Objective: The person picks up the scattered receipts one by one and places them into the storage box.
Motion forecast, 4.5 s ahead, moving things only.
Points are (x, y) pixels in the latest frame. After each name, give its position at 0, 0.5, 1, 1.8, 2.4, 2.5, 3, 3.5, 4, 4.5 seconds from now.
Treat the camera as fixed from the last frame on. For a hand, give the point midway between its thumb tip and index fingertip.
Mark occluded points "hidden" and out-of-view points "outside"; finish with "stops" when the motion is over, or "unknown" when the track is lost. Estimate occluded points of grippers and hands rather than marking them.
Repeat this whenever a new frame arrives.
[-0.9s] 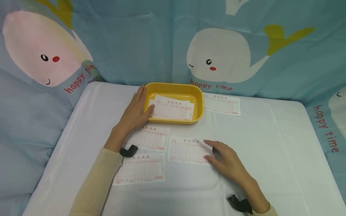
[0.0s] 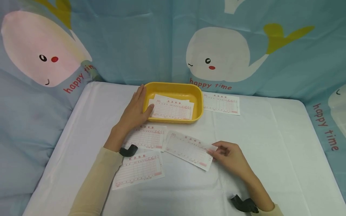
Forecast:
white receipt with red print: (190, 150) (192, 140) (190, 118) (180, 101) (176, 99) (177, 99) (171, 107) stops
right hand: (207, 151) (211, 142) (209, 118) (194, 95) (187, 89) (187, 88) (198, 80) (213, 88) (225, 96) (232, 101)

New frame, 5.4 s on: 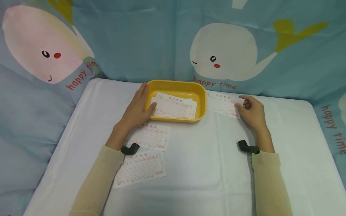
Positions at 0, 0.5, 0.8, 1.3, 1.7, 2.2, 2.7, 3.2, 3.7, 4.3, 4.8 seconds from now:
white receipt with red print: (224, 104) (225, 104) (226, 100) (232, 92) (220, 92) (193, 95) (181, 96) (172, 105) stops
right hand: (236, 101) (237, 106) (241, 103) (250, 96) (238, 96) (208, 90) (193, 89) (193, 76) (188, 84) (174, 107) (163, 125)

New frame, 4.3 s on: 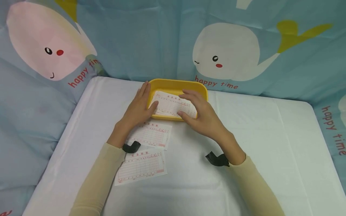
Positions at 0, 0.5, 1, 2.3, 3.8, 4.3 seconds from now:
white receipt with red print: (141, 167) (141, 167) (141, 167) (139, 167) (174, 125) (187, 104)
right hand: (176, 105) (165, 124) (153, 146) (151, 164) (192, 125) (205, 103)

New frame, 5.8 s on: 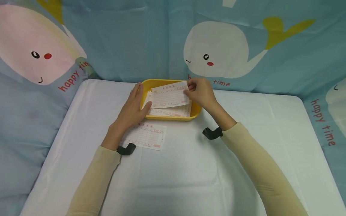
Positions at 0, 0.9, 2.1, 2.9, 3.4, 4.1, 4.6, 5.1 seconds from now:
white receipt with red print: (170, 95) (165, 104) stops
white receipt with red print: (145, 136) (145, 136) (145, 136) (144, 135) (146, 139) (148, 135) (152, 136) (162, 136)
right hand: (182, 89) (178, 88) (153, 134) (153, 136) (155, 137) (162, 136) (165, 134) (176, 133)

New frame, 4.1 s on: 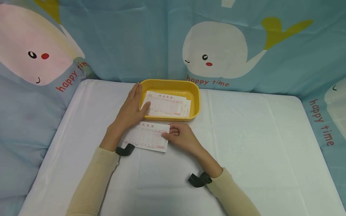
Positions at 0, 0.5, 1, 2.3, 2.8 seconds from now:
white receipt with red print: (147, 136) (151, 137) (161, 137) (177, 93) (175, 98)
right hand: (161, 137) (164, 135) (175, 133) (192, 88) (187, 90)

